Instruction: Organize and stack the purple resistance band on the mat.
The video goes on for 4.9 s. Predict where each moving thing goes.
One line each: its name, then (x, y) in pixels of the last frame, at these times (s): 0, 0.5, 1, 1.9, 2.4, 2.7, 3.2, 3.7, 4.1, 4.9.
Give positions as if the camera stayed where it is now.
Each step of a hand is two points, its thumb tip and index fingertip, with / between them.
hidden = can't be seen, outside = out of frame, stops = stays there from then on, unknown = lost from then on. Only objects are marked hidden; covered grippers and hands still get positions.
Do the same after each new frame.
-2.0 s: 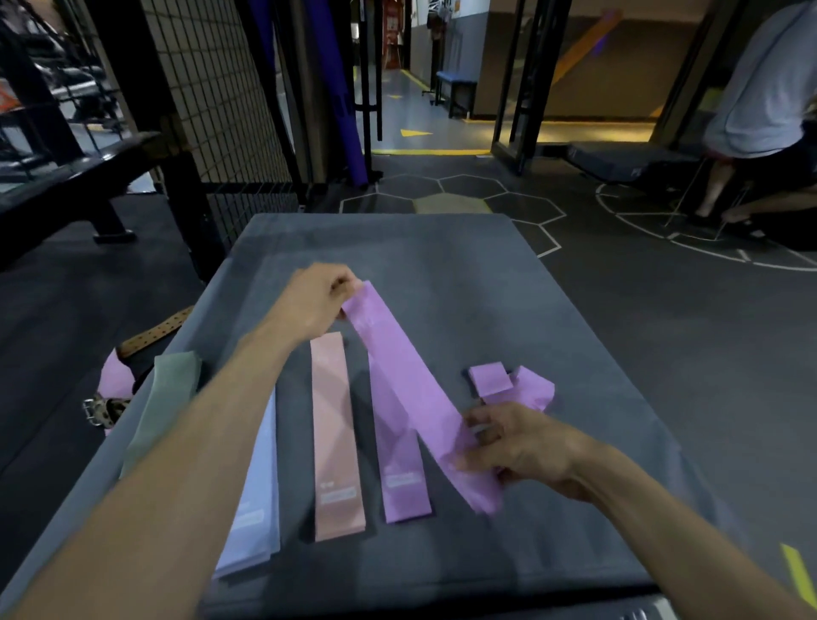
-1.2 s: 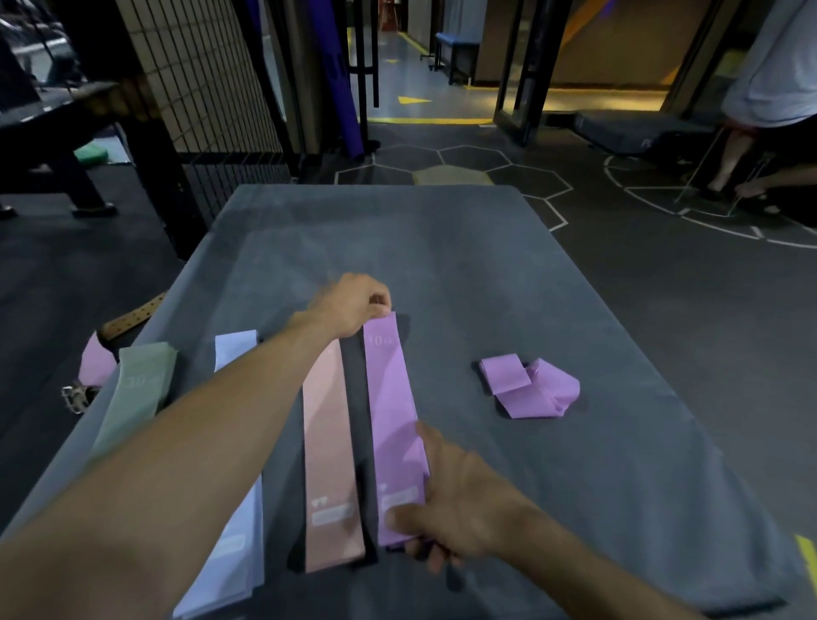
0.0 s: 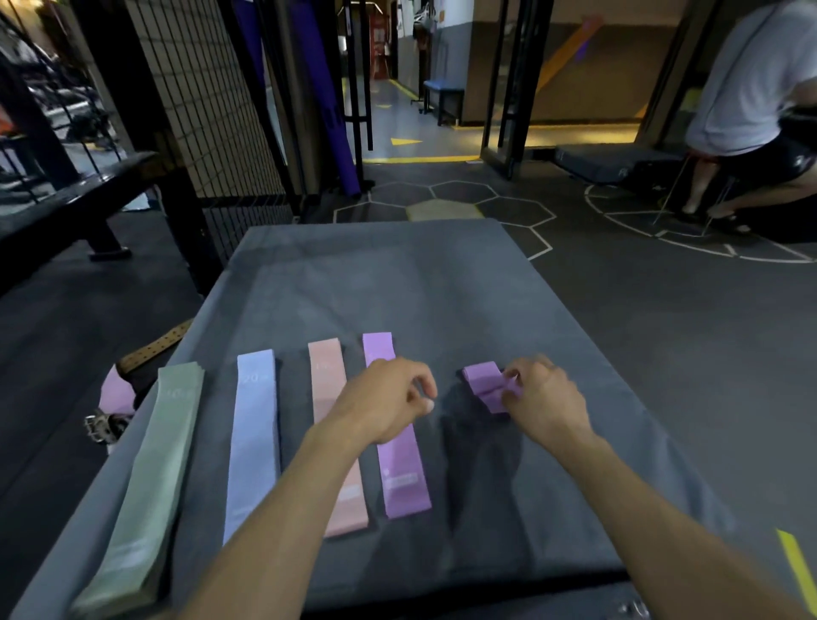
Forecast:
purple resistance band: (493, 386) (479, 381) (476, 323) (444, 403) (423, 399) (411, 388) (388, 404) (391, 408) (392, 410) (394, 415)
left hand: (427, 405)/(428, 401) (428, 400)/(426, 397) (442, 318)/(455, 307) (367, 453)/(369, 459) (337, 467)/(344, 471) (380, 490)/(357, 462) (386, 471)/(402, 474) (401, 480)/(405, 478) (388, 496)/(399, 487) (369, 464)/(379, 454)
right hand: (511, 394)/(506, 376) (485, 367)/(491, 382) (518, 258)/(494, 283) (529, 322)/(524, 330) (506, 313)/(497, 316) (442, 278)/(440, 280) (375, 325)/(376, 326) (373, 334)/(374, 333) (376, 336)/(376, 334) (385, 333)/(389, 324)

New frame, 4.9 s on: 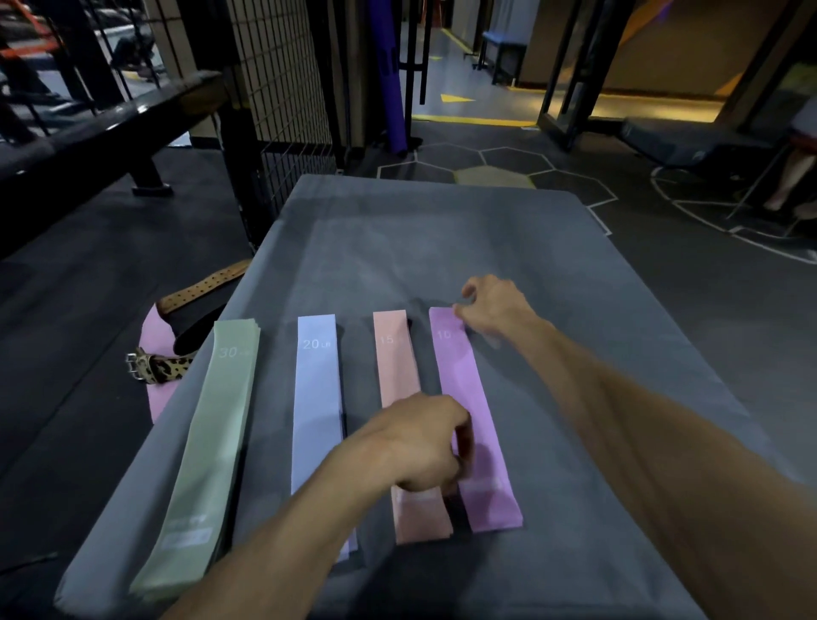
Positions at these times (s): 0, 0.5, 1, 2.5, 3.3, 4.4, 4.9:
purple resistance band: (474, 409) (470, 408) (475, 416) (471, 388) (477, 430) (479, 434) (461, 264)
left hand: (453, 466)/(464, 456) (475, 472)/(469, 450) (484, 485)/(483, 468) (459, 424)/(480, 428) (465, 419)/(471, 431) (470, 416)/(480, 426) (434, 362)/(443, 362)
right hand: (461, 312)/(464, 302) (504, 455)/(512, 472) (520, 493)/(517, 488) (453, 310)/(448, 299) (441, 313)/(444, 306) (443, 316)/(446, 310) (487, 185)/(487, 175)

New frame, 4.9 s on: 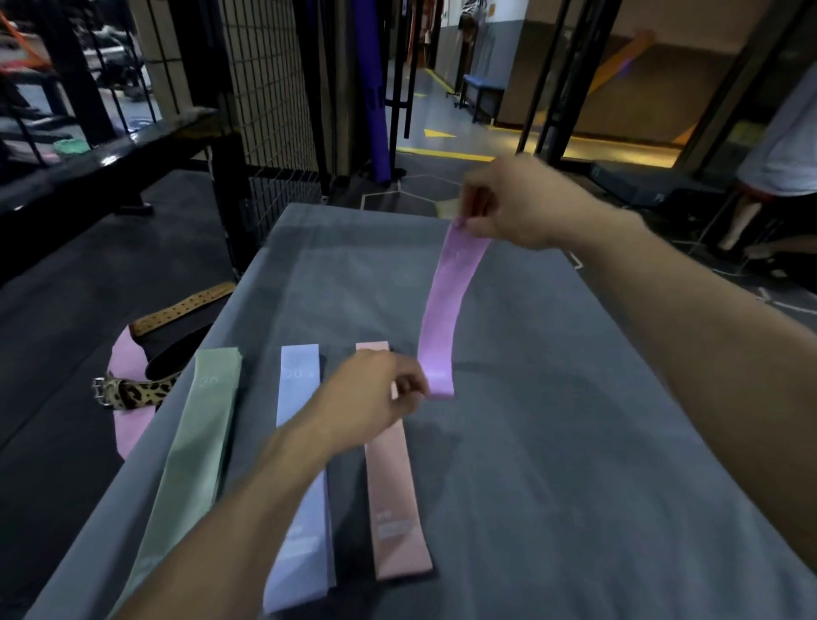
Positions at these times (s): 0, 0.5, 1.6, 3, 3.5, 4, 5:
purple resistance band: (443, 307) (465, 438) (505, 511) (470, 445) (472, 447) (463, 418) (466, 413)
left hand: (415, 394)/(424, 394) (396, 431)/(399, 435) (480, 527)/(493, 515) (451, 486)/(467, 471) (462, 473)/(459, 463) (528, 479)/(472, 448) (505, 452)/(478, 435)
right hand: (467, 229)/(467, 220) (500, 458)/(499, 455) (560, 607)/(548, 590) (444, 396)/(446, 385) (447, 396)/(437, 382) (455, 393)/(459, 387) (457, 385)/(456, 375)

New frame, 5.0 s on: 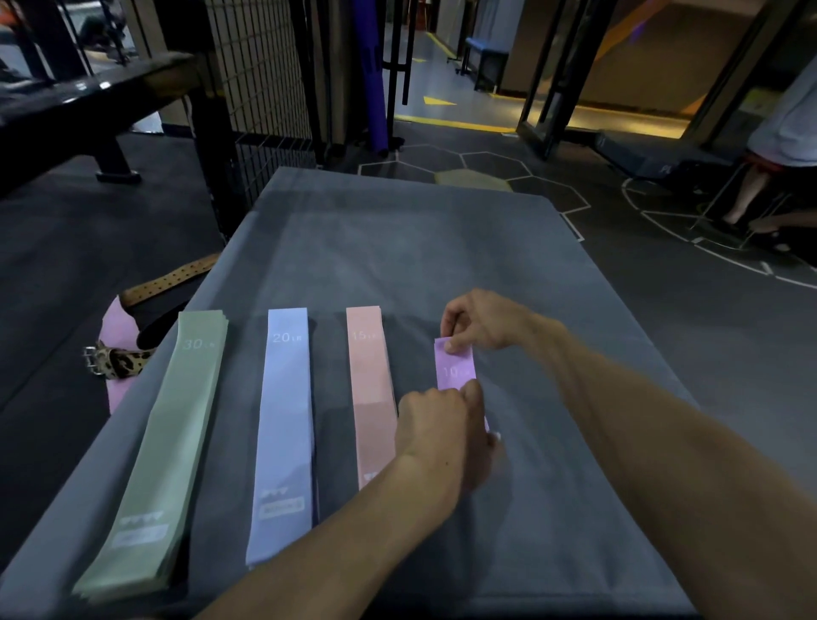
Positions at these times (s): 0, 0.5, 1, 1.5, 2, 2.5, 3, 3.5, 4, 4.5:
purple resistance band: (457, 376) (465, 380) (464, 392) (462, 395) (448, 398) stops
pink resistance bands: (373, 407) (373, 407) (373, 407) (373, 407) (373, 407) (350, 425) (332, 434) hidden (273, 516) (369, 522)
left hand: (496, 415)/(469, 398) (455, 419)/(459, 394) (443, 407)/(447, 383) (434, 404)/(437, 388) (380, 401)/(375, 392) (379, 403)/(373, 396) (369, 414)/(376, 414) (302, 315)/(308, 319) (319, 383)/(336, 387) (374, 470)/(390, 468)
right hand: (450, 350)/(448, 340) (449, 341)/(451, 337) (491, 394)/(506, 411) (495, 397)/(500, 424) (372, 311)/(365, 300) (358, 316)/(356, 307) (362, 301)/(364, 296) (367, 179)/(365, 171) (382, 471)/(370, 469) (417, 549)/(415, 530)

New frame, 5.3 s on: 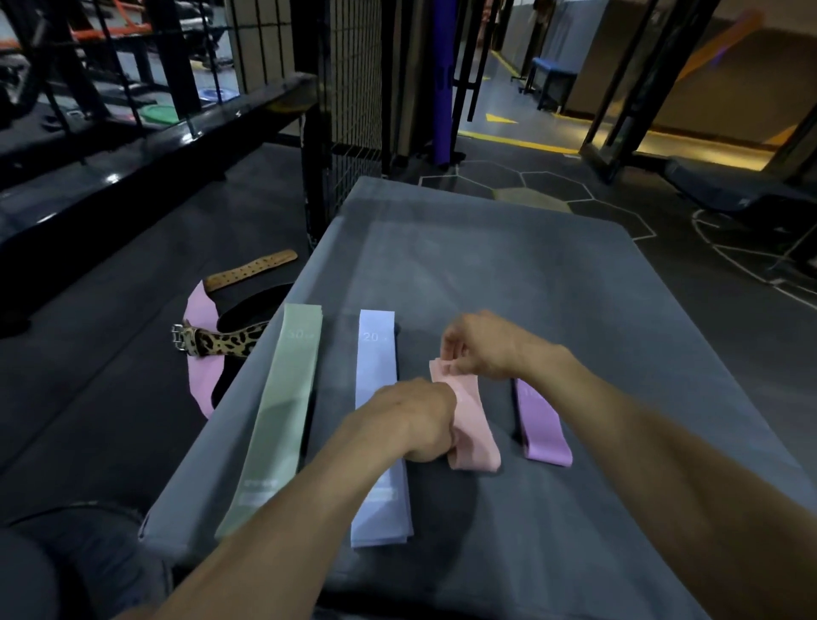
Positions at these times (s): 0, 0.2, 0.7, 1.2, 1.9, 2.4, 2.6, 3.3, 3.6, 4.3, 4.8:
pink resistance bands: (468, 417) (463, 412) (460, 415) (461, 413) (462, 416) (463, 416) (464, 415) (462, 415) (446, 382) (467, 377) (461, 374)
left hand: (440, 431)/(437, 427) (434, 430)/(433, 430) (436, 440)/(434, 430) (443, 440)/(438, 428) (440, 439)/(437, 427) (439, 439)/(437, 427) (439, 441)/(436, 430) (427, 427)/(427, 419) (510, 440)/(456, 381) (487, 431)/(468, 397) (465, 407)/(459, 399)
right hand: (450, 365)/(446, 360) (446, 364)/(446, 360) (441, 363)/(439, 355) (434, 366)/(436, 358) (437, 370)/(438, 358) (448, 368)/(442, 358) (446, 367)/(443, 356) (440, 370)/(439, 371) (439, 368)/(439, 369) (468, 352)/(461, 343) (464, 346)/(455, 342)

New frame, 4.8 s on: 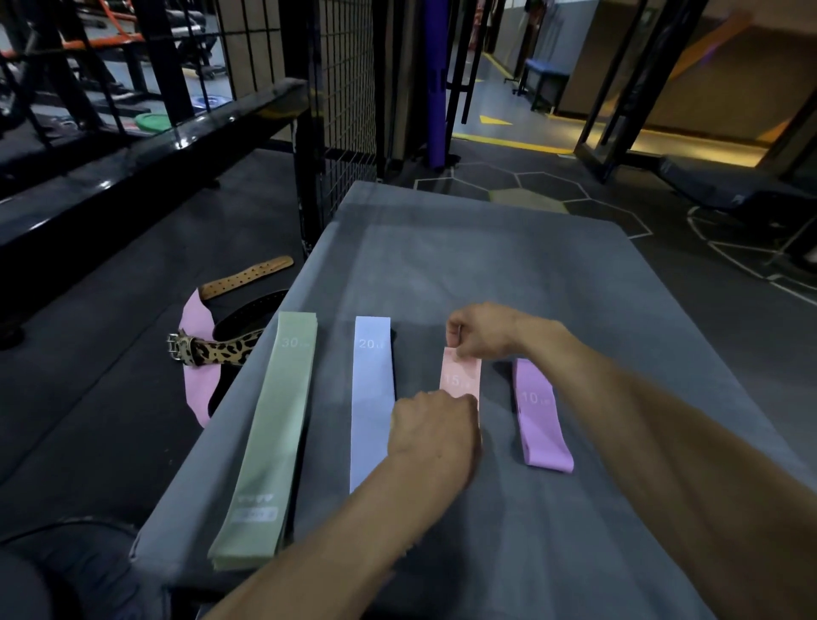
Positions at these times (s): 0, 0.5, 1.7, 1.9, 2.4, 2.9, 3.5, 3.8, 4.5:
pink resistance bands: (460, 381) (470, 410) (460, 404) stops
light blue resistance bands: (370, 422) (370, 422) (390, 453) (389, 451) (375, 435) (361, 207) (390, 464) (396, 513) (399, 505)
left hand: (464, 414)/(458, 406) (439, 432)/(456, 403) (364, 412)/(380, 405) (365, 411)/(376, 404) (347, 408)/(382, 414) (306, 322)/(323, 326) (391, 429)/(365, 405) (428, 437)/(383, 402) (427, 422)/(383, 388)
right hand: (462, 351)/(453, 347) (462, 360)/(452, 353) (376, 334)/(371, 321) (375, 335)/(372, 323) (379, 311)/(375, 301) (398, 175)/(398, 153) (434, 597)/(406, 573) (421, 605)/(410, 606) (427, 618)/(415, 617)

